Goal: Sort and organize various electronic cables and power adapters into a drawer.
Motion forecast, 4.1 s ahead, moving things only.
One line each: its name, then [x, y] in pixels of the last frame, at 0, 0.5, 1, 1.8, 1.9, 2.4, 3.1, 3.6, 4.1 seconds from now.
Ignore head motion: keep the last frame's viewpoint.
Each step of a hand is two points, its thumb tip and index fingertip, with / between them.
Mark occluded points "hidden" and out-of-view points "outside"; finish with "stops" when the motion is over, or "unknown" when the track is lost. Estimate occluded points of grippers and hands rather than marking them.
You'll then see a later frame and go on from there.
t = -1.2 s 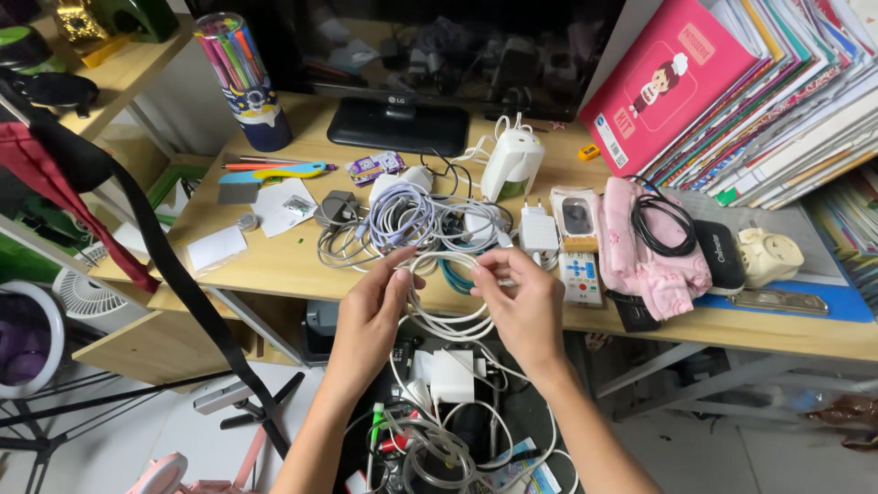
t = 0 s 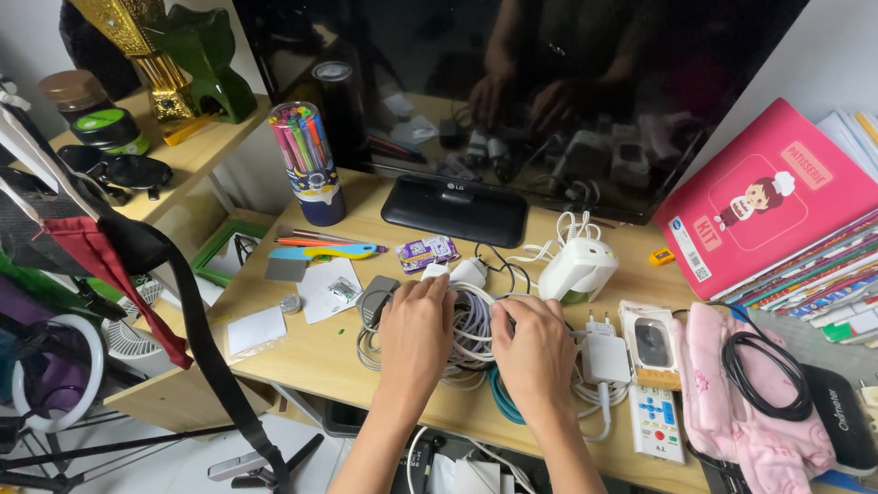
clear plastic bag with black cable: hidden hidden outside outside outside outside outside outside [498, 397]
left hand: [449, 293]/[444, 276] [454, 300]/[430, 263] outside outside outside outside outside outside [438, 413]/[441, 368]
right hand: [496, 307]/[500, 306] [515, 338]/[520, 323] outside outside outside outside outside outside [543, 414]/[561, 395]

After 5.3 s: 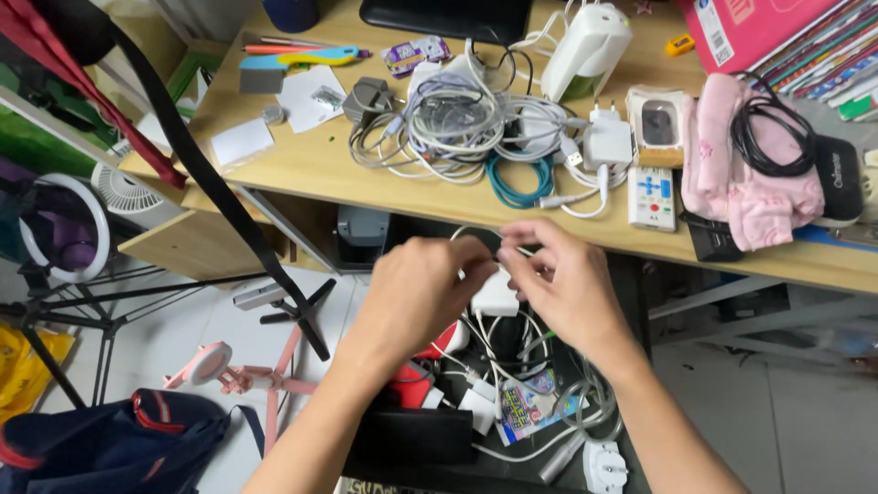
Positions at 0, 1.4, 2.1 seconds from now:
small white power adapter: [479, 408] [495, 412] [495, 353]
left hand: [490, 263]/[479, 260] [444, 400]/[448, 382] [418, 361]/[426, 353]
right hand: [505, 255]/[505, 235] [521, 414]/[494, 402] [492, 371]/[494, 355]

